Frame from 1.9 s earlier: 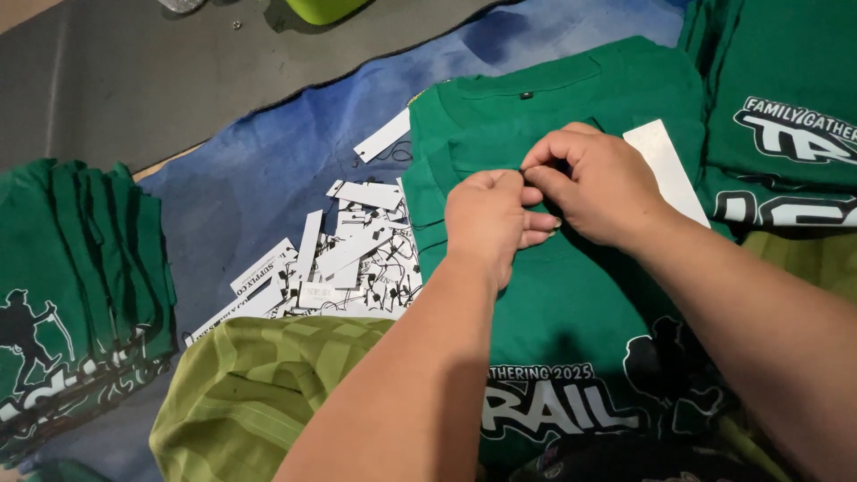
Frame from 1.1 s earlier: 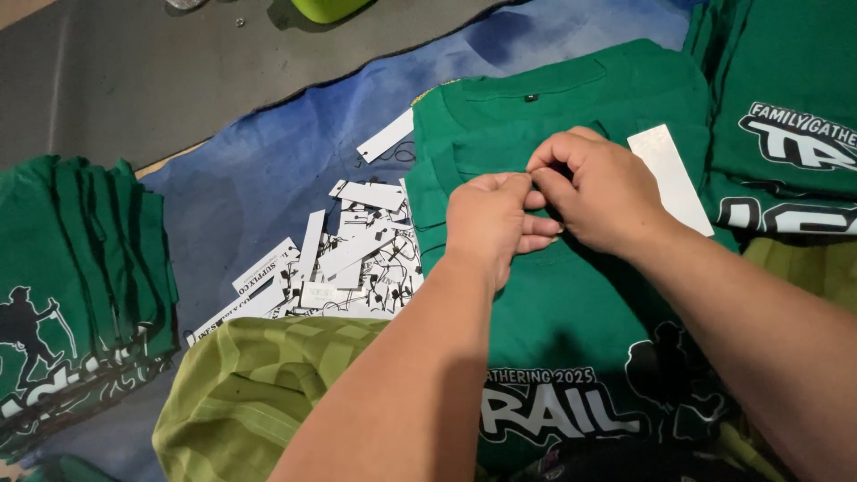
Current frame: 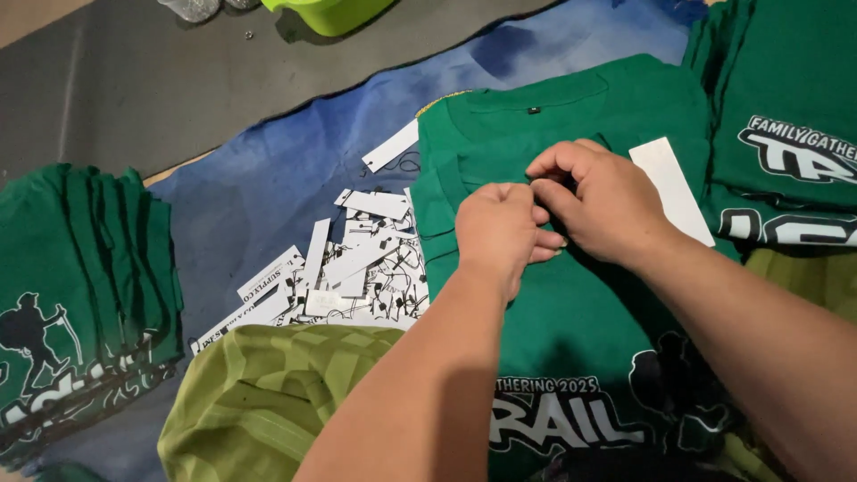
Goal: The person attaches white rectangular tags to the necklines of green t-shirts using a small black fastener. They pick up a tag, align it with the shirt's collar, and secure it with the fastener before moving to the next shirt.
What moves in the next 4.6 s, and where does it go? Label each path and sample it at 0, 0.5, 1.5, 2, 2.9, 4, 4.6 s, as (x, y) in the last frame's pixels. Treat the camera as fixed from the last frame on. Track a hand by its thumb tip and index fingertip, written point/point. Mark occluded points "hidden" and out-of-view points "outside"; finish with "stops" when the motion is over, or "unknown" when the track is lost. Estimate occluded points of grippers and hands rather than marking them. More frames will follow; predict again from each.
green printed t-shirt: (576, 328) (576, 326) (578, 326) (578, 326) (561, 339) (583, 359) (583, 359)
white rectangular hang tag: (672, 190) (674, 186) (676, 187) (676, 189) (613, 214) (590, 210) (553, 224)
left hand: (522, 194)/(530, 194) (525, 185)/(530, 187) (519, 182)/(524, 183) (523, 182)/(530, 184) (488, 194)/(502, 195) (524, 282)/(531, 295) (577, 273)/(574, 270)
right hand: (543, 187)/(538, 186) (550, 179)/(547, 183) (552, 182)/(546, 186) (551, 180)/(546, 187) (616, 169)/(579, 158) (615, 215)/(589, 200) (564, 229)/(557, 221)

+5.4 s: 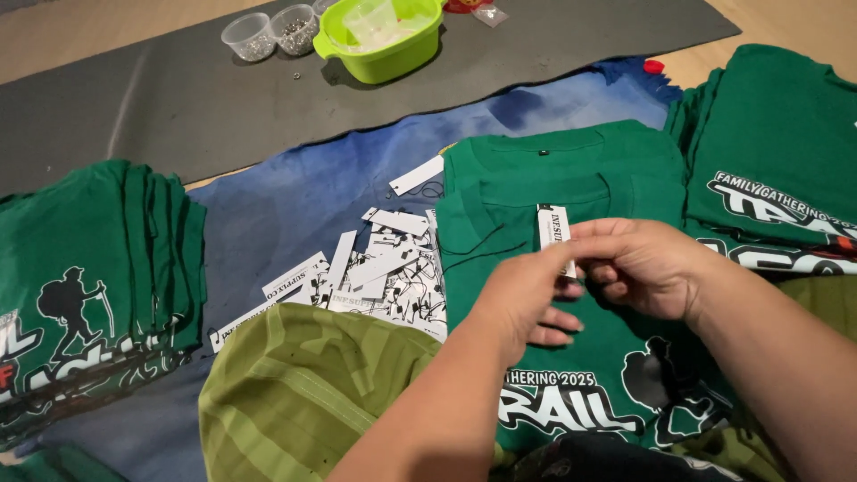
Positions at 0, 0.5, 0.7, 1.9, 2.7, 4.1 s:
green printed t-shirt: (587, 328) (587, 328) (587, 328) (570, 319) (570, 314) (572, 321)
white rectangular hang tag: (556, 241) (549, 252) (554, 250) (552, 250) (549, 230) (543, 222)
left hand: (590, 246)/(576, 277) (536, 269)/(540, 282) (537, 278)/(544, 283) (519, 278)/(524, 257) (535, 282)/(533, 276) (553, 269)/(565, 266)
right hand: (564, 246)/(559, 240) (602, 205)/(600, 194) (603, 202)/(605, 185) (567, 223)/(567, 230) (568, 211)/(566, 216) (565, 239)/(561, 236)

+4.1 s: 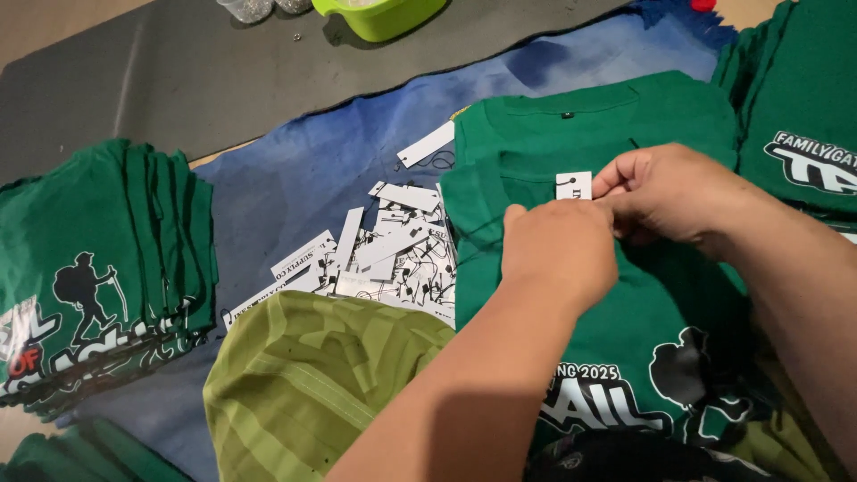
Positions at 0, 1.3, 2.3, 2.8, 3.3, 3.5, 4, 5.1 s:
green printed t-shirt: (605, 308) (603, 300) (605, 288) (602, 273) (600, 280) (602, 281) (607, 278) outside
white rectangular hang tag: (574, 191) (580, 202) (575, 204) (578, 196) (575, 195) (578, 196) (573, 169) outside
left hand: (585, 246)/(599, 242) (571, 235)/(565, 177) (516, 159)/(518, 144) (502, 192)/(496, 165) (491, 190)/(484, 178) (483, 227)/(487, 219) (499, 240)/(494, 223) (835, 26)/outside
right hand: (599, 210)/(595, 206) (619, 234)/(620, 199) (676, 174)/(672, 103) (717, 182)/(711, 133) (694, 194)/(682, 150) (713, 199)/(710, 163) (695, 228)/(684, 210) outside

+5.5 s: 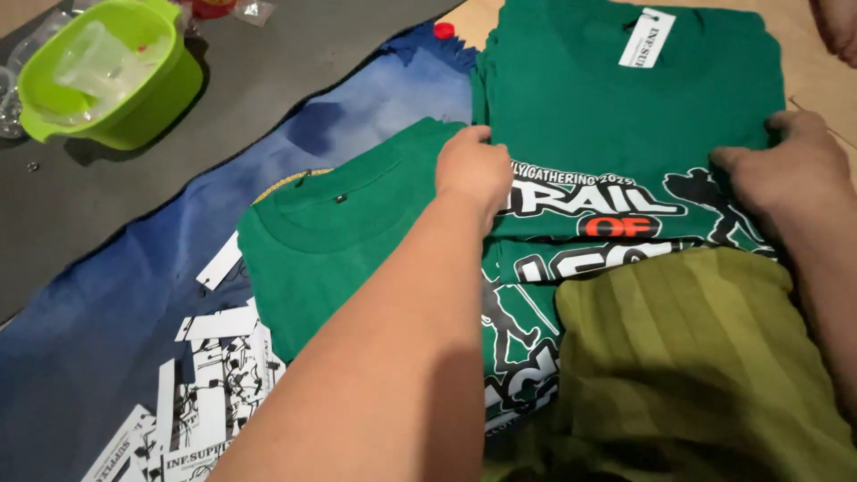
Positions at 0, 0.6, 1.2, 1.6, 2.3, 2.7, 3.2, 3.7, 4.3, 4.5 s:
green printed t-shirt: (632, 137) (608, 165) stops
white rectangular hang tag: (647, 39) (657, 61) stops
thin black string: hidden (411, 312) hidden hidden hidden hidden (381, 321) (372, 307) (394, 288) (384, 283)
left hand: (495, 154)/(488, 135) (521, 211)/(499, 162) (531, 264)/(493, 203) (436, 311)/(427, 254) (412, 384)/(391, 368) (392, 379)/(387, 377) (371, 335)/(378, 332) (361, 317)/(378, 313) (351, 330)/(365, 317) (329, 335)/(341, 322)
right hand: (725, 161)/(781, 130) (687, 154)/(723, 109) (571, 211)/(600, 150) (447, 290)/(449, 220) (416, 328)/(394, 297) (407, 333)/(387, 302) (385, 364)/(344, 318) (363, 337)/(353, 308) (419, 260)/(415, 260) (421, 246)/(424, 246)

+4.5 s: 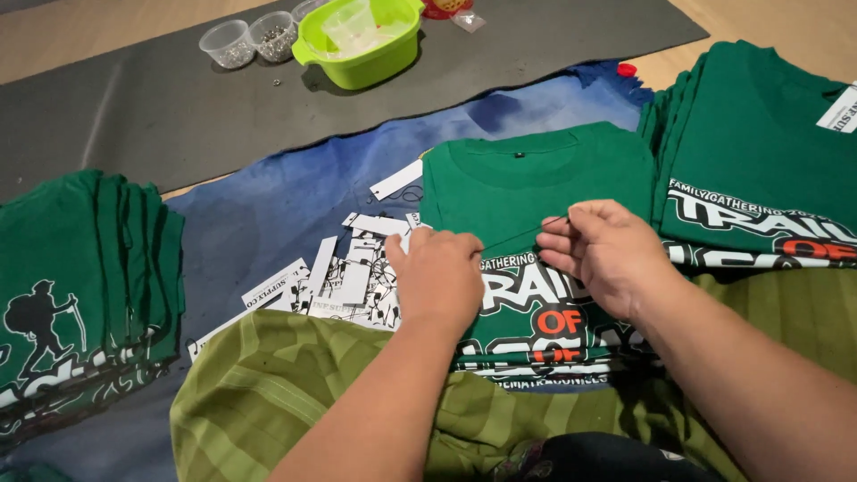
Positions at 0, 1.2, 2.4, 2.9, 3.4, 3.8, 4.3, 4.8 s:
green printed t-shirt: (542, 249) (542, 249) (542, 249) (542, 249) (542, 249) (542, 249) (545, 256) (555, 337)
white rectangular hang tag: hidden hidden (566, 290) (528, 261) (539, 248) (567, 220) (584, 206) (579, 265)
thin black string: (526, 233) (567, 232) hidden hidden hidden hidden hidden hidden
left hand: (471, 256)/(478, 254) (460, 277)/(457, 270) (573, 351)/(574, 315) (532, 312)/(538, 284) (541, 312)/(557, 285) (546, 330)/(570, 291) (542, 321)/(554, 327) (551, 299)/(543, 275)
right hand: (576, 207)/(575, 211) (586, 193)/(587, 194) (657, 191)/(666, 159) (555, 292)/(559, 274) (560, 277)/(567, 267) (602, 236)/(600, 235) (618, 228)/(616, 233) (617, 219)/(604, 214)

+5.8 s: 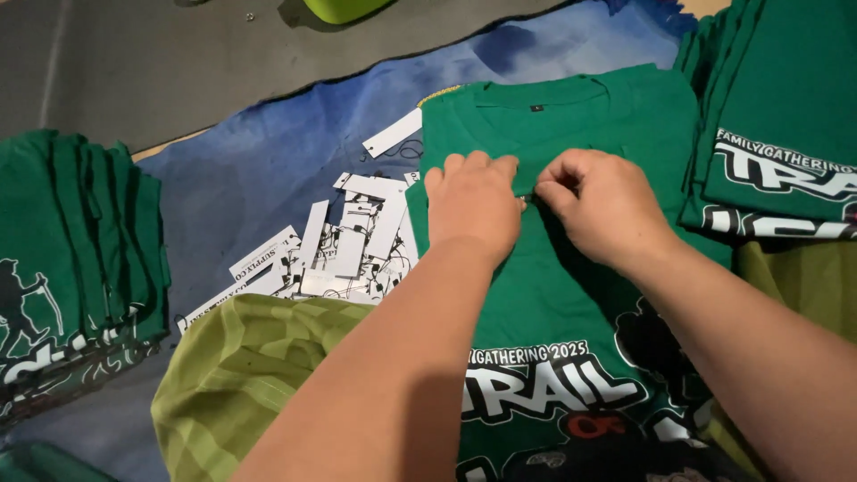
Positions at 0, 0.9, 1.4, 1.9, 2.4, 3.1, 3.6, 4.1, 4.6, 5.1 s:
left hand: (515, 199)/(510, 166) (522, 203)/(512, 166) (519, 191)/(515, 172) (517, 202)/(503, 175) (521, 205)/(512, 175) (520, 196)/(501, 170) (522, 192)/(513, 183) (525, 201)/(513, 182) (524, 209)/(513, 179) (523, 189)/(510, 169)

